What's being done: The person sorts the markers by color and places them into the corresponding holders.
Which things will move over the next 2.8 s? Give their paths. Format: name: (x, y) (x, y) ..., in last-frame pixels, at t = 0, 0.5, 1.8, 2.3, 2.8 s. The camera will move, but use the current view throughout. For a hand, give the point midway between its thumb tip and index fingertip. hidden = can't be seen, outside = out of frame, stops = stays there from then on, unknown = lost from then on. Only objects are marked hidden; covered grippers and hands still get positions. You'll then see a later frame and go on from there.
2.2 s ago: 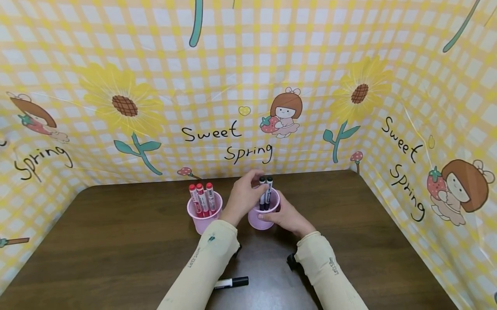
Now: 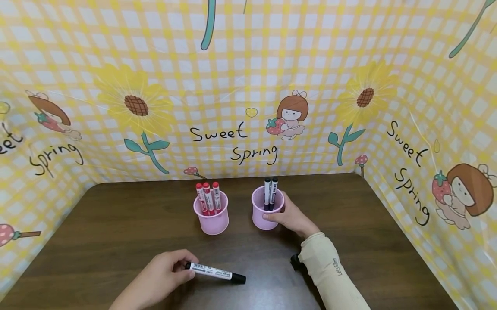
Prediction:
black-capped white marker: (215, 272) (213, 253) (259, 191) (260, 196) (260, 196)
left hand: (190, 267) (196, 245) (254, 179) stops

